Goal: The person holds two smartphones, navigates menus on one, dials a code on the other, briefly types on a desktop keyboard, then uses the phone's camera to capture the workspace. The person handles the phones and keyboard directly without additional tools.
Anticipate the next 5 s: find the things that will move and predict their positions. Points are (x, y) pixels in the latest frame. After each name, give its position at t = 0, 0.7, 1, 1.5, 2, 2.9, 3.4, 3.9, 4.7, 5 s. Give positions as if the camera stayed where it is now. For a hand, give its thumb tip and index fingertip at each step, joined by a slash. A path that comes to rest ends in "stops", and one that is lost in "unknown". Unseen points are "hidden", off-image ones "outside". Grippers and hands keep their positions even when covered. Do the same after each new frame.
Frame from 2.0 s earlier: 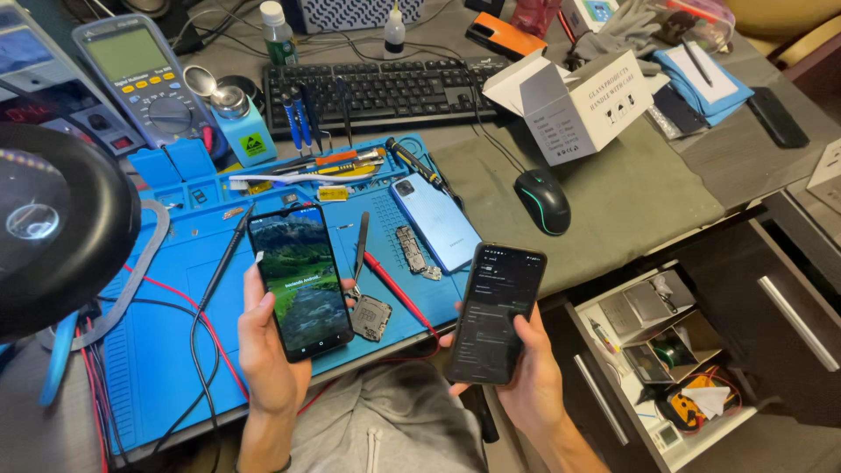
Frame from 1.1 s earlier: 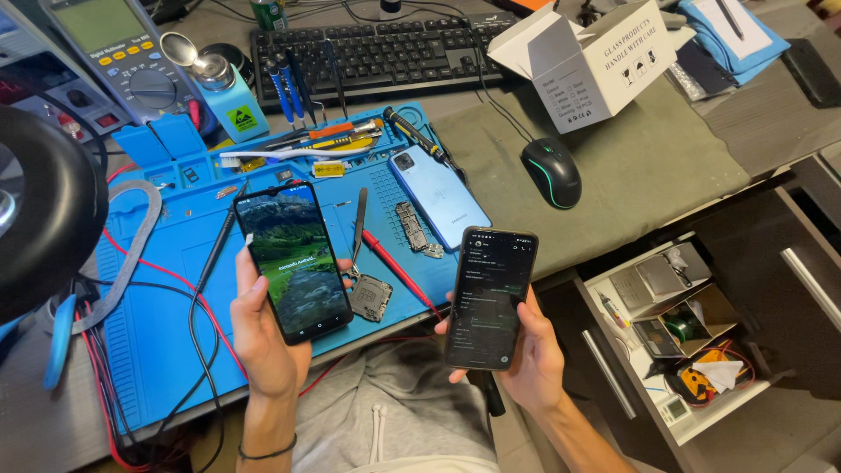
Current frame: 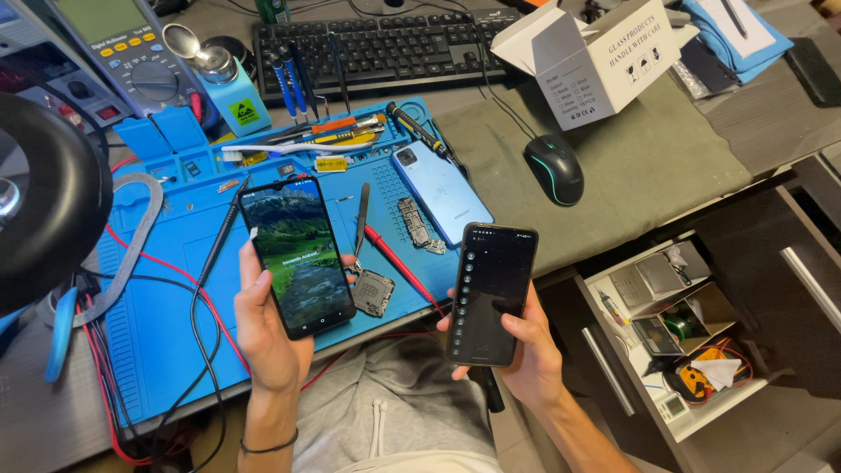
right hand: (503, 327)/(485, 281) (503, 329)/(485, 282) (504, 326)/(487, 280) (499, 318)/(488, 282) (501, 324)/(488, 280) (497, 326)/(488, 278) (494, 336)/(489, 280) (488, 348)/(490, 284) (473, 352)/(487, 280) (481, 347)/(486, 283)

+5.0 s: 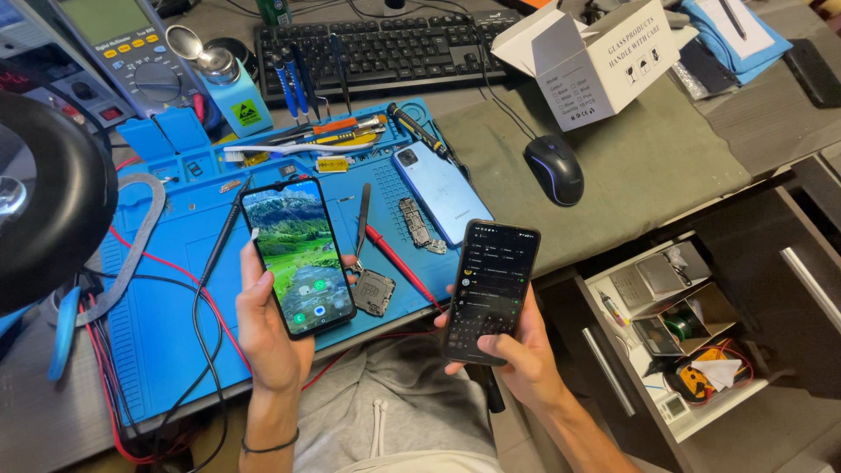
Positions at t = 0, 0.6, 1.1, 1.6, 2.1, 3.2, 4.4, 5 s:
dark-cased smartphone with dark menus: (491, 293) (492, 293) (494, 293) (495, 293) (495, 292) (484, 329) (468, 318) (471, 318)
right hand: (481, 347)/(486, 283) (497, 317)/(486, 279) (519, 301)/(488, 273) (528, 295)/(482, 270) (520, 303)/(488, 272) (535, 290)/(481, 313) (488, 371)/(460, 292) (485, 353)/(462, 292)

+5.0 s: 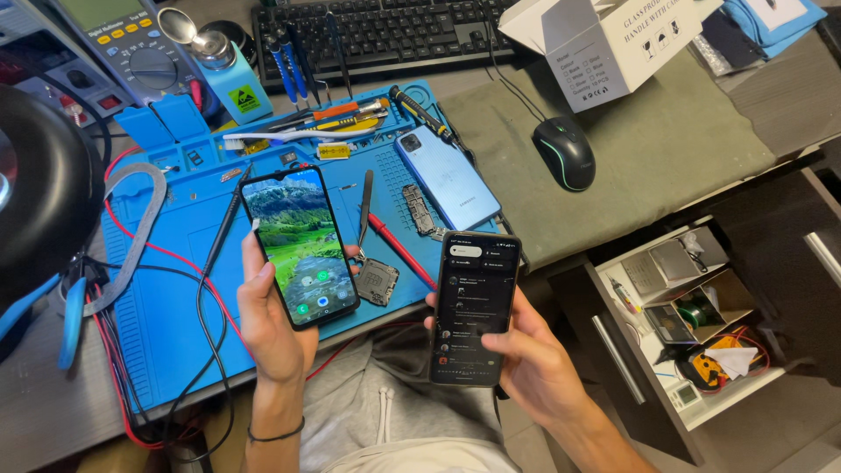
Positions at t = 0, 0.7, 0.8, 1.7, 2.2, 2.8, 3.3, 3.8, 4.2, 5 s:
right hand: (489, 345)/(465, 282) (488, 345)/(465, 286) (487, 344)/(464, 288) (495, 323)/(464, 281) (489, 335)/(464, 284) (500, 315)/(465, 278) (489, 335)/(465, 282) (501, 311)/(465, 276) (510, 303)/(470, 271) (496, 355)/(471, 283)

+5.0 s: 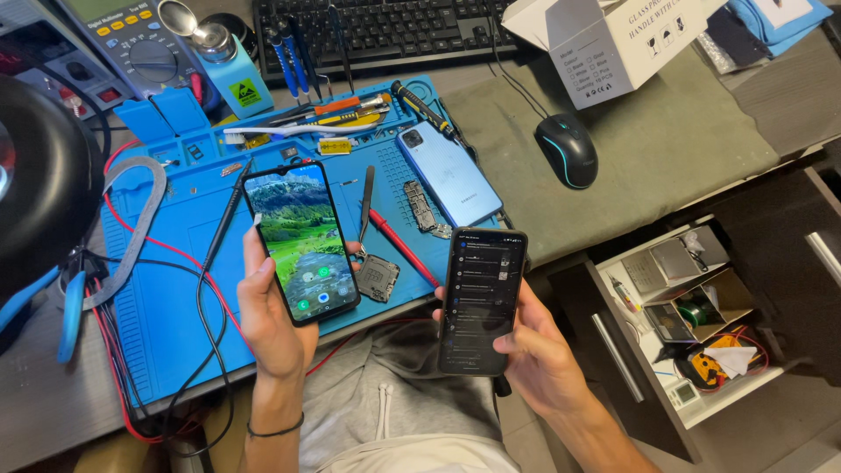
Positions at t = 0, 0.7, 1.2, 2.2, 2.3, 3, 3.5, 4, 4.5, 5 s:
dark-cased smartphone with dark menus: (482, 301) (482, 301) (483, 300) (485, 298) (488, 296) (509, 311) (506, 308) (493, 308) (667, 186) (672, 148)
right hand: (497, 352)/(473, 280) (494, 348)/(472, 280) (508, 315)/(475, 272) (521, 298)/(481, 262) (542, 286)/(479, 271) (566, 284)/(481, 278) (561, 280)/(480, 273) (540, 277)/(465, 274) (728, 181)/(690, 163) (708, 122)/(716, 120)

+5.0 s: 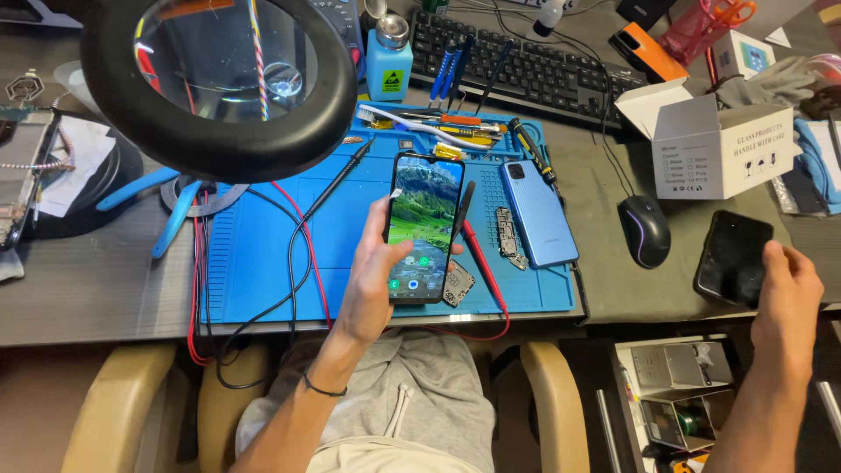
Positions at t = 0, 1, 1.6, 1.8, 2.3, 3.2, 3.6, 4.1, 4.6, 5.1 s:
left hand: (411, 249)/(427, 200) (375, 220)/(422, 191) (362, 222)/(426, 200) (365, 219)/(427, 204) (373, 225)/(425, 198) (376, 227)/(424, 209) (376, 226)/(424, 208) (392, 240)/(419, 200) (393, 238)/(418, 196) (406, 244)/(418, 188)
right hand: (775, 248)/(777, 248) (407, 201)/(406, 203) (519, 216)/(527, 185) (505, 243)/(511, 221) (486, 302)/(470, 273) (405, 345)/(399, 298) (433, 338)/(433, 303) (445, 316)/(441, 285) (447, 310)/(444, 284) (453, 304)/(454, 281)

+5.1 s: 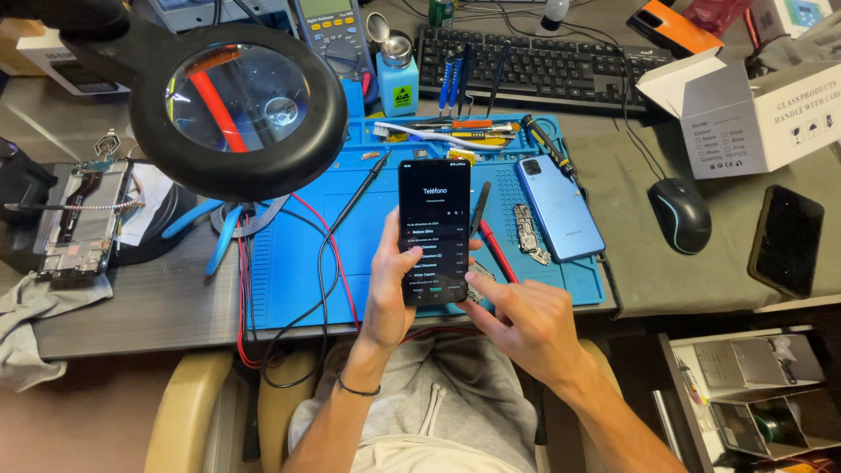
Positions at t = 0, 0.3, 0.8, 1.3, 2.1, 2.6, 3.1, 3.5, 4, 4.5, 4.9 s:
left hand: (416, 248)/(427, 195) (411, 247)/(427, 197) (426, 241)/(431, 198) (401, 235)/(428, 199) (402, 240)/(433, 203) (399, 239)/(435, 206) (428, 258)/(436, 201) (431, 271)/(438, 204) (443, 274)/(441, 200) (429, 274)/(439, 199) (433, 277)/(442, 203)
right hand: (472, 303)/(468, 280) (469, 305)/(465, 286) (467, 305)/(464, 300) (468, 306)/(454, 301) (469, 315)/(437, 308) (465, 311)/(455, 297) (464, 311)/(465, 282) stops

